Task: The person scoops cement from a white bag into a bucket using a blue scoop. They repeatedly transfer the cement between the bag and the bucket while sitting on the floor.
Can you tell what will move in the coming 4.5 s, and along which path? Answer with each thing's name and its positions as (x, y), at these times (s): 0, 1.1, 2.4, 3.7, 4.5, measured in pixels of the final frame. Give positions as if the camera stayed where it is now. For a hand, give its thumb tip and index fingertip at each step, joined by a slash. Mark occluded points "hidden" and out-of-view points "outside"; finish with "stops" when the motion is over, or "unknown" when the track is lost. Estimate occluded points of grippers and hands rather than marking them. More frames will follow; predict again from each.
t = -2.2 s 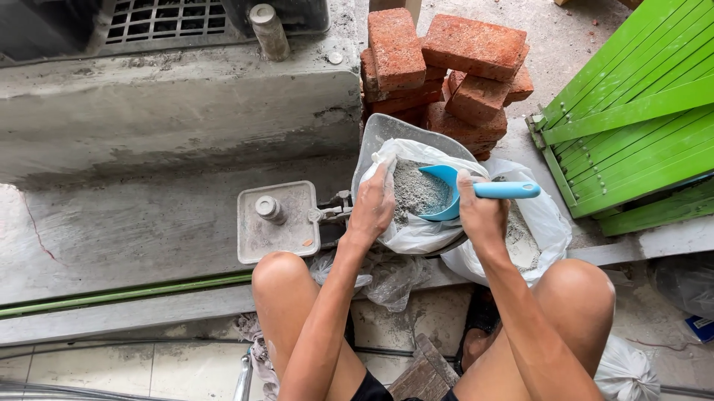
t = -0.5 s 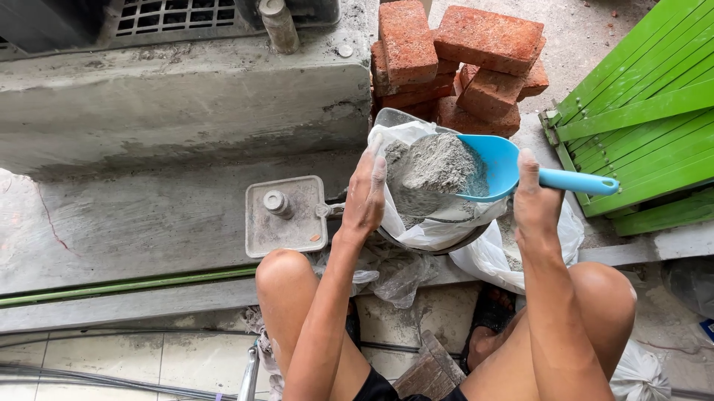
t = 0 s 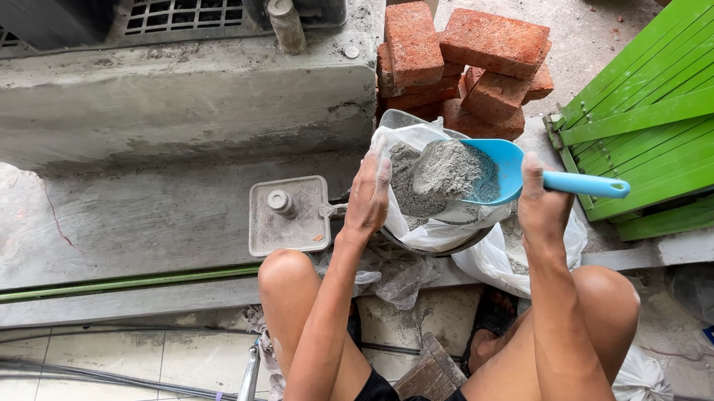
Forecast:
blue plastic scoop: (513, 174) (489, 185) (459, 173) (446, 174) (443, 169)
left hand: (389, 160)/(387, 135) (399, 163)/(387, 138) (392, 142)/(423, 121) (390, 134)/(397, 126) (411, 135)/(412, 138)
right hand: (535, 154)/(526, 182) (500, 162)/(500, 157) (453, 193)/(466, 151) (439, 196)/(442, 154) (437, 166)/(454, 142)

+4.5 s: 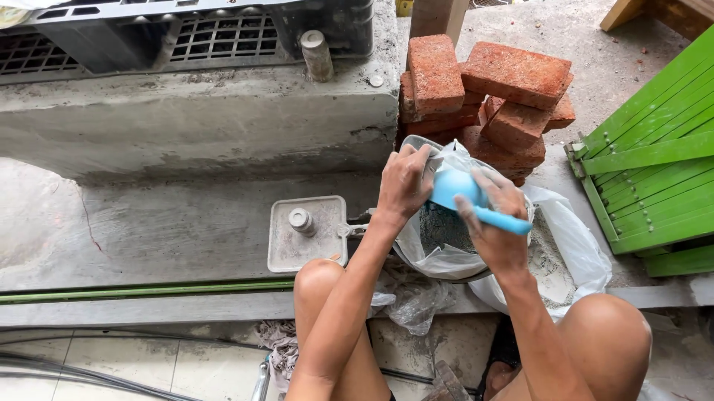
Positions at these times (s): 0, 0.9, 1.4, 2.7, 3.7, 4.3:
blue plastic scoop: (463, 196) (513, 199) (490, 210) (506, 221) (472, 225) (488, 215)
left hand: (432, 161)/(432, 164) (454, 208)/(459, 205) (434, 206)/(441, 200) (451, 205)/(440, 183) (426, 192)/(437, 184) (421, 182)/(419, 166)
right hand: (457, 194)/(474, 170) (533, 190)/(528, 171) (473, 212)/(499, 189) (510, 213)/(525, 191) (467, 222)/(478, 206) (487, 205)/(497, 194)

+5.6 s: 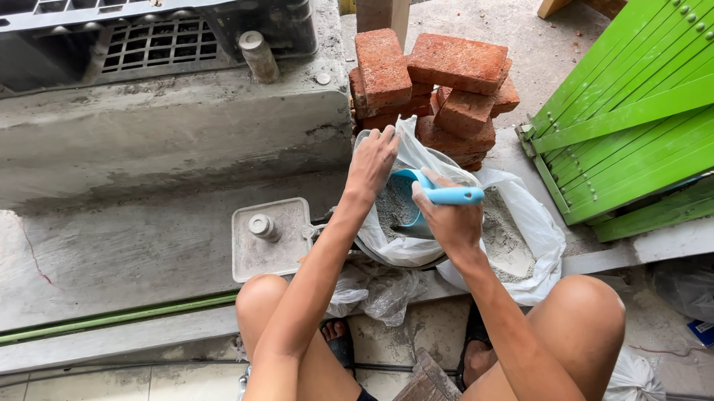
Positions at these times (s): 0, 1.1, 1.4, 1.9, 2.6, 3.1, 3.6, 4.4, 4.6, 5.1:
blue plastic scoop: (419, 198) (436, 192) (435, 192) (437, 190) (437, 189) (440, 186) (443, 183) (449, 179) (442, 181) (432, 189)
left hand: (386, 147)/(397, 138) (375, 171)/(372, 161) (368, 182)/(375, 168) (367, 187)/(373, 166) (372, 189)/(380, 169) (377, 183)/(378, 167) (371, 157)/(371, 151) (362, 160)/(374, 186) (368, 161)/(380, 183) (371, 162)/(381, 179)
right hand: (412, 189)/(422, 177) (433, 178)/(442, 176) (439, 181)/(448, 178) (437, 180)/(444, 175) (437, 179)/(441, 175) (441, 176)/(448, 170) (443, 176)/(456, 168) (453, 169)/(459, 168) (449, 185)/(454, 180) (435, 184)/(450, 186)

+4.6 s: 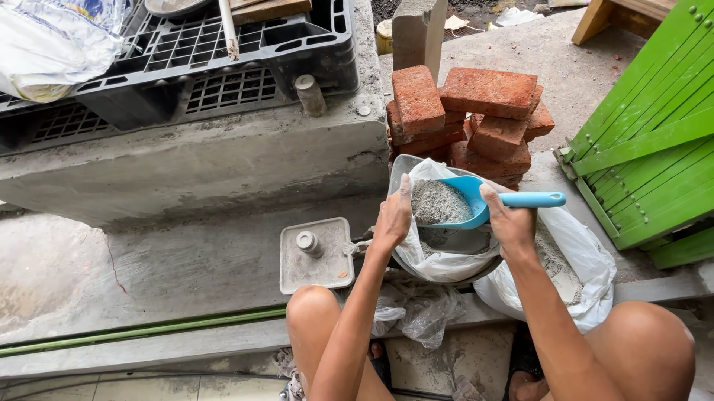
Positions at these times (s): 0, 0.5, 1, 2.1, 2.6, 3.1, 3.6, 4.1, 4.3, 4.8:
blue plastic scoop: (475, 199) (466, 207) (476, 205) (510, 206) (590, 222) (646, 274) (610, 289) (597, 288) (599, 284) (605, 276)
left hand: (405, 180)/(416, 202) (407, 181)/(417, 198) (419, 185)/(420, 188) (400, 190)/(400, 195) (458, 217)/(458, 209) (551, 297)/(560, 288) (506, 307)/(509, 298) (519, 304)/(512, 302) (518, 306)/(513, 302) (517, 311)/(512, 306)
right hand: (483, 202)/(488, 198) (469, 202)/(484, 205) (477, 195)/(485, 193) (515, 195)/(519, 191) (611, 213)/(606, 214) (672, 270)/(666, 276) (622, 279)/(624, 277) (609, 284)/(620, 280) (612, 281)/(622, 276) (611, 271)/(628, 265)

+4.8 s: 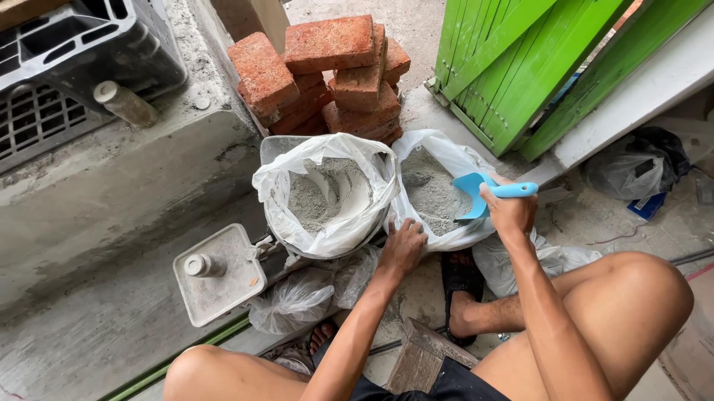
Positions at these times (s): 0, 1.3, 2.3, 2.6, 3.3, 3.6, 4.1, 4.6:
blue plastic scoop: (480, 193) (300, 182) (303, 206) (325, 168) (341, 177) (335, 181) (331, 182) (329, 189)
white plastic bag of cement: (327, 195) (324, 196) (315, 206) (321, 197) stops
left hand: (426, 249)/(420, 246) (269, 191)/(245, 182) (255, 192)/(254, 193) (278, 191)/(275, 192) (287, 195)/(279, 191) (285, 192)/(278, 186) (273, 189)/(278, 180) (271, 184)/(275, 179)
right hand: (482, 187)/(493, 177) (309, 204)/(284, 179) (315, 219)/(290, 202) (324, 175)/(316, 154) (334, 167)/(341, 154) (324, 173)/(335, 162) (323, 172)/(333, 164) (319, 180)/(325, 171)

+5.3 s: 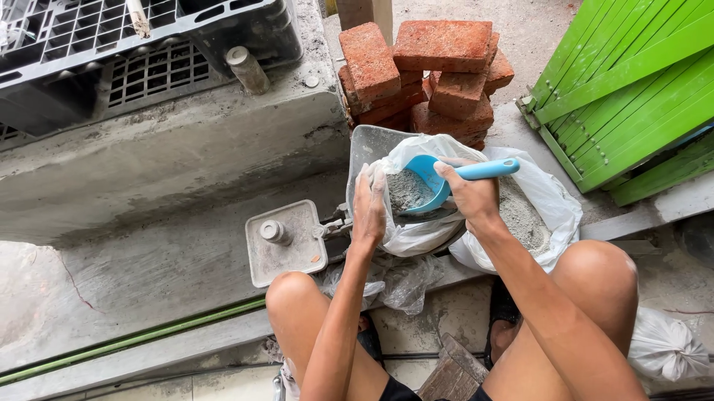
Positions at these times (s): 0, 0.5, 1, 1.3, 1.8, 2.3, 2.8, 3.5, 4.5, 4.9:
blue plastic scoop: (437, 180) (443, 175) (454, 169) (469, 163) (468, 167) (469, 164) (448, 177) (441, 185) (436, 184) (453, 177)
left hand: (380, 170)/(378, 164) (382, 175)/(379, 165) (376, 178)/(375, 190) (347, 177)/(346, 194) (373, 182)/(376, 174) (352, 183)/(336, 163) (367, 184)/(373, 170) (371, 189)/(357, 178) (378, 180)/(367, 185) (374, 175)/(360, 167)
right hand: (437, 165)/(441, 159) (447, 163)/(454, 159) (460, 155)/(470, 156) (468, 152)/(477, 146) (471, 150)/(479, 145) (469, 146)/(477, 142) (444, 164)/(456, 159) (439, 172)/(447, 165) (431, 172)/(437, 164) (458, 174)/(465, 168)

